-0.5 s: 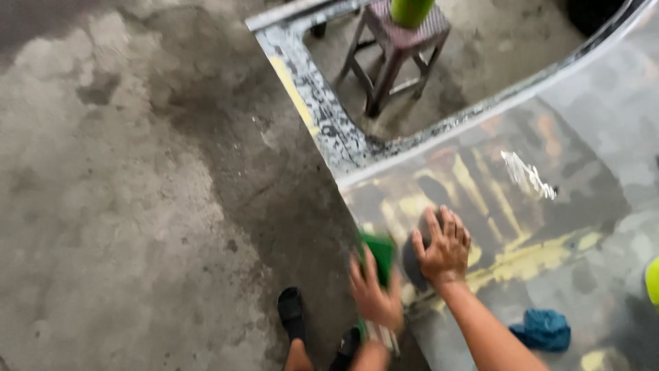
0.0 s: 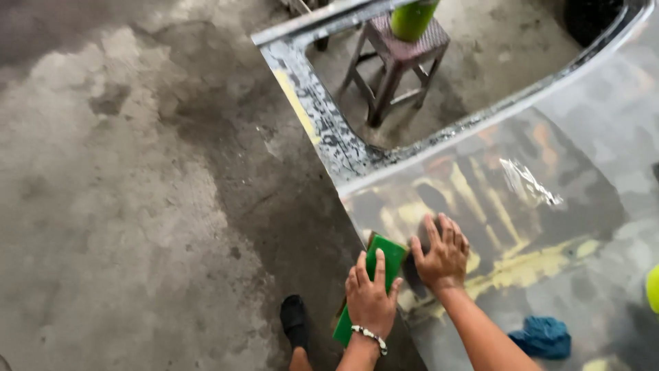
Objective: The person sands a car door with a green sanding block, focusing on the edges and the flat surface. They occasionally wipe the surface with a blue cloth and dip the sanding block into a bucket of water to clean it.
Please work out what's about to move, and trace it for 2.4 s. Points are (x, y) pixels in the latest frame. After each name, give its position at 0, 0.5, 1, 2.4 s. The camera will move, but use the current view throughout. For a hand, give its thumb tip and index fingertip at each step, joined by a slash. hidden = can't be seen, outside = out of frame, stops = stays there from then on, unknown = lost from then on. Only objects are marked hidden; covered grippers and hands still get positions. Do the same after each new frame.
green sanding block: (370, 288) (373, 288) (367, 270) (408, 302)
right hand: (414, 237)/(427, 213) (430, 232)/(436, 211) (452, 258)/(460, 237) (403, 276)/(426, 249)

